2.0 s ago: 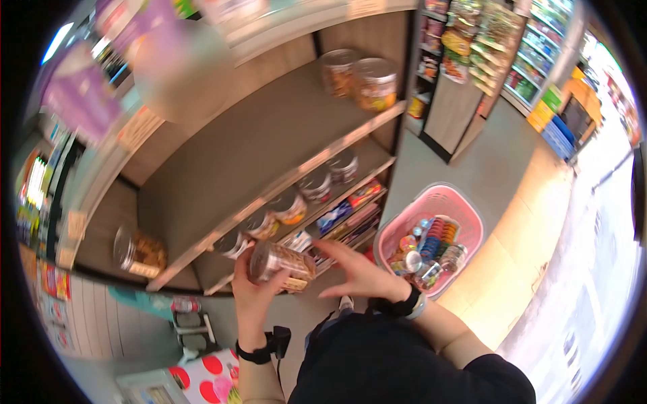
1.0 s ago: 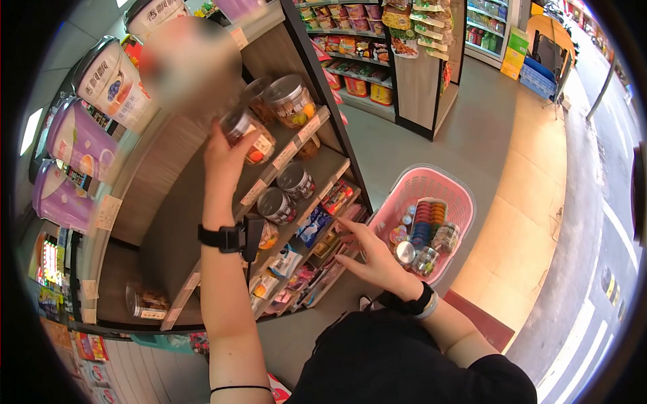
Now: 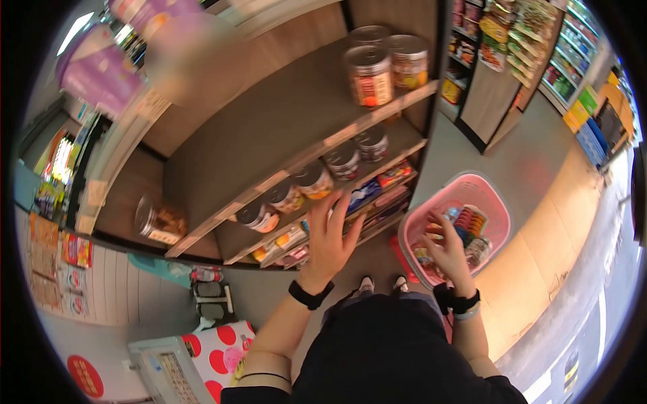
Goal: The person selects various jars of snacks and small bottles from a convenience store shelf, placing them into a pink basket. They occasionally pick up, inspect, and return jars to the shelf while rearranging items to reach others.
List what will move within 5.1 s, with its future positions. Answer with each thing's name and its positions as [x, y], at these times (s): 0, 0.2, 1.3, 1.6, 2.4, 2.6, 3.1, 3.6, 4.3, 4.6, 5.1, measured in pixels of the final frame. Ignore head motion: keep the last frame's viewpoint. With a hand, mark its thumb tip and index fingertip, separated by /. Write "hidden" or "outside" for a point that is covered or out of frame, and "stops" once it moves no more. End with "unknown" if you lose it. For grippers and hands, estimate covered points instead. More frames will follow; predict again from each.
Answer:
jar of brown snacks with cream label: hidden hidden [294, 186] [307, 86] [336, 64] stops
snack jar with yellow label: [285, 197] [285, 197] [285, 197] [285, 197] [285, 197] [285, 197] [285, 194] [317, 230] [288, 70] [312, 46] [348, 23]
left hand: [351, 216]/[337, 194] [248, 231]/[230, 224] [295, 208]/[246, 156] [314, 73]/[285, 58] [310, 73]/[299, 49] [331, 235]/[338, 199] [294, 197]/[270, 175] [309, 253]/[292, 189] [297, 64]/[274, 46] [323, 48]/[313, 32] [313, 28]/[313, 21]
right hand: [424, 240]/[431, 214] [422, 245]/[425, 225] [387, 246]/[386, 224] [419, 250]/[420, 230] [422, 249]/[423, 230] [420, 247]/[421, 229] [403, 251]/[403, 232] [396, 251]/[396, 232] [421, 253]/[425, 235] [444, 253]/[449, 239] [445, 252]/[450, 240]

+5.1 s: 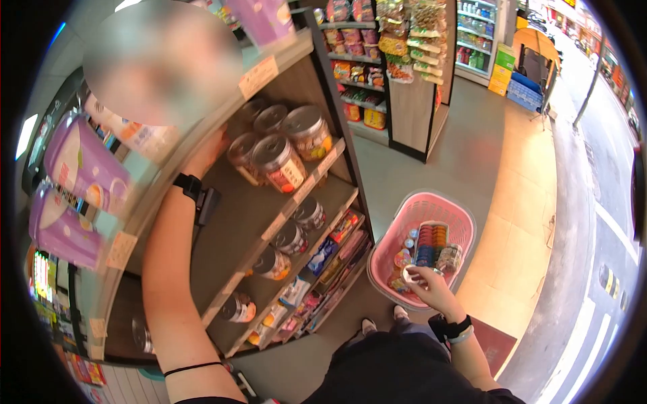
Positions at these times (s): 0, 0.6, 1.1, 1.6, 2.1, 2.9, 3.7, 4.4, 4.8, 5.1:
pale snack jar with orange label: [272, 264] [272, 264] [270, 270] [215, 235] [221, 174] [224, 157] [223, 203] [252, 205] stops
left hand: [223, 125]/[222, 116] [290, 282]/[259, 259] [267, 271]/[257, 264] [222, 261]/[188, 216] [231, 168]/[210, 154] [226, 141]/[212, 134] [230, 182]/[217, 178] [262, 184]/[243, 177] [259, 181]/[239, 180] [252, 186]/[225, 183]
right hand: [409, 283]/[409, 270] [380, 294]/[375, 278] [389, 299]/[386, 284] [378, 297]/[374, 282] [401, 291]/[401, 276] [395, 296]/[394, 281] [397, 308]/[396, 293] [395, 307]/[394, 290] [391, 307]/[390, 292] [391, 308]/[388, 292]

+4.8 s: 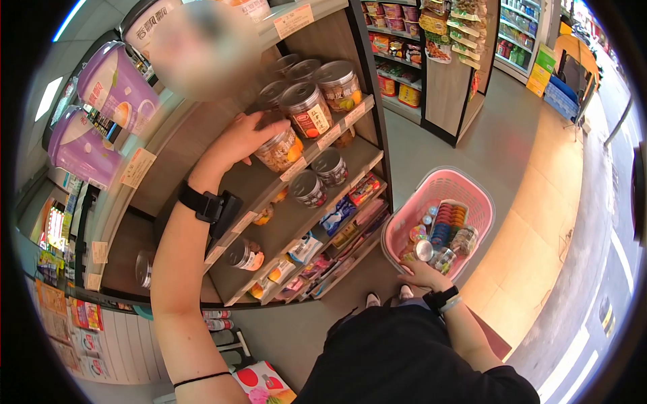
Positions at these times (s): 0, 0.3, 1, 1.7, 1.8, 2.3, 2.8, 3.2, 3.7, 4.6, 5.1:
golden snack jar with orange label: [278, 195] [278, 195] [265, 214] [297, 264] [264, 258] [233, 158] [241, 139] [246, 132] stops
golden snack jar with orange label: [263, 215] [263, 215] hidden hidden hidden hidden hidden hidden hidden [278, 266] [212, 141]
left hand: [285, 119]/[266, 121] [277, 125]/[252, 122] [259, 212]/[249, 206] [282, 267]/[272, 234] [253, 269]/[242, 223] [239, 134]/[214, 136] [247, 113]/[229, 121] [241, 118]/[230, 122] [290, 218]/[275, 206] [278, 280]/[258, 228] [222, 124]/[202, 115]
right hand: [399, 278]/[400, 262] [398, 279]/[399, 263] [401, 279]/[403, 263] [397, 276]/[398, 260] [393, 275]/[394, 258] [395, 275]/[395, 259] [402, 277]/[403, 262] [392, 274]/[392, 259] [399, 276]/[401, 260] [386, 269]/[386, 252] [398, 270]/[398, 253]

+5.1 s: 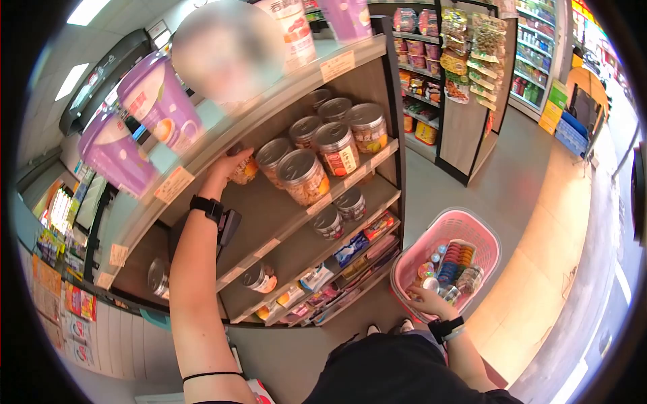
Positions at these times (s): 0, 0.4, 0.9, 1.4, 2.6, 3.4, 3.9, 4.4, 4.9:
golden snack jar with orange label: [241, 166] [256, 148] stops
dark snack jar with white and peach label: [260, 277] [260, 277] [260, 277] [260, 276] [243, 220] [240, 223] [242, 223] [239, 223] [234, 225]
left hand: [253, 150]/[233, 138] [267, 132]/[258, 132] [286, 274]/[277, 260] [267, 268]/[259, 260] [249, 217]/[220, 189] [238, 224]/[223, 199] [240, 223]/[221, 201] [240, 223]/[221, 201] [254, 232]/[222, 205]
right hand: [406, 304]/[407, 288] [423, 310]/[425, 297] [399, 304]/[401, 289] [394, 307]/[394, 292] [397, 309]/[397, 293] [394, 309]/[395, 294] [390, 310]/[389, 295] stops

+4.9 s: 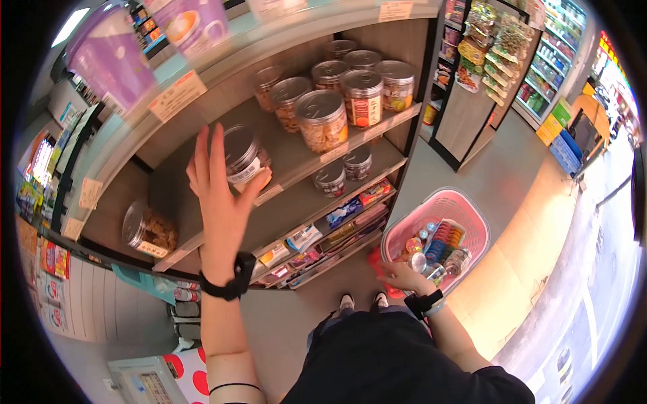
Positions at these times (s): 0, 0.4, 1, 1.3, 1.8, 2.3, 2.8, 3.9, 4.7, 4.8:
dark snack jar with white and peach label: [244, 159] [183, 178] stops
dark dried fruit jar with silver lid: [330, 179] [334, 174] [334, 190] [273, 140] [249, 144] [241, 158] [223, 177] [239, 182] [247, 164] [252, 164]
dark dried fruit jar with silver lid: [357, 163] [357, 163] [357, 163] [357, 163] [352, 161] [371, 175] [283, 149] [272, 141] stops
left hand: [264, 172]/[230, 135] [348, 184]/[318, 156] [356, 208]/[311, 155] [299, 152]/[252, 108] [269, 148]/[231, 122] [257, 160]/[225, 138] [239, 184]/[210, 151] [272, 159]/[238, 115] [227, 187]/[213, 140] [232, 187]/[217, 142]
right hand: [379, 281]/[380, 264] [390, 280]/[391, 264] [387, 253]/[387, 235] [374, 196]/[391, 168] [342, 174]/[366, 140] [360, 189]/[387, 151] [279, 183]/[294, 98] [388, 235]/[387, 218] [393, 216]/[392, 203] [385, 203]/[387, 189]

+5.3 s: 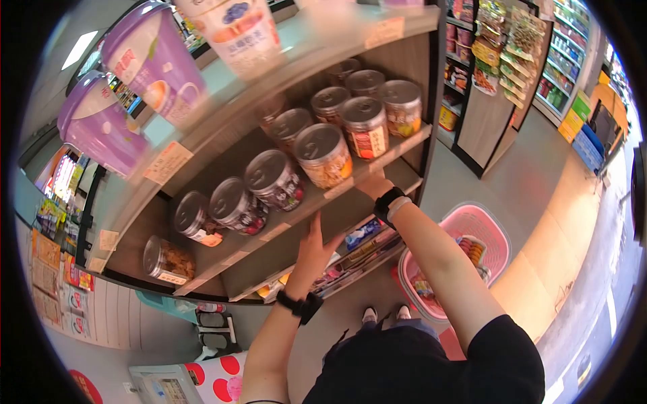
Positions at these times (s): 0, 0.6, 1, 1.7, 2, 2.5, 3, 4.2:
dark dried fruit jar with silver lid: [330, 213] [315, 247] [301, 278] [234, 194] [237, 204] [227, 176] stops
dark dried fruit jar with silver lid: hidden hidden hidden [384, 270] [377, 277] [312, 269] [232, 215] [251, 206]
left hand: [344, 236]/[324, 216] [337, 195]/[323, 183] [321, 290]/[269, 255] [251, 200]/[203, 181] [245, 222]/[208, 204] [293, 295]/[254, 234] [258, 231]/[205, 207] [246, 214]/[222, 196]
right hand: [344, 180]/[345, 164] [351, 181]/[349, 165] [349, 179]/[350, 163] [384, 289]/[398, 229] [376, 301]/[390, 229] [314, 292]/[330, 207] [321, 261]/[341, 188] [424, 266]/[422, 250]

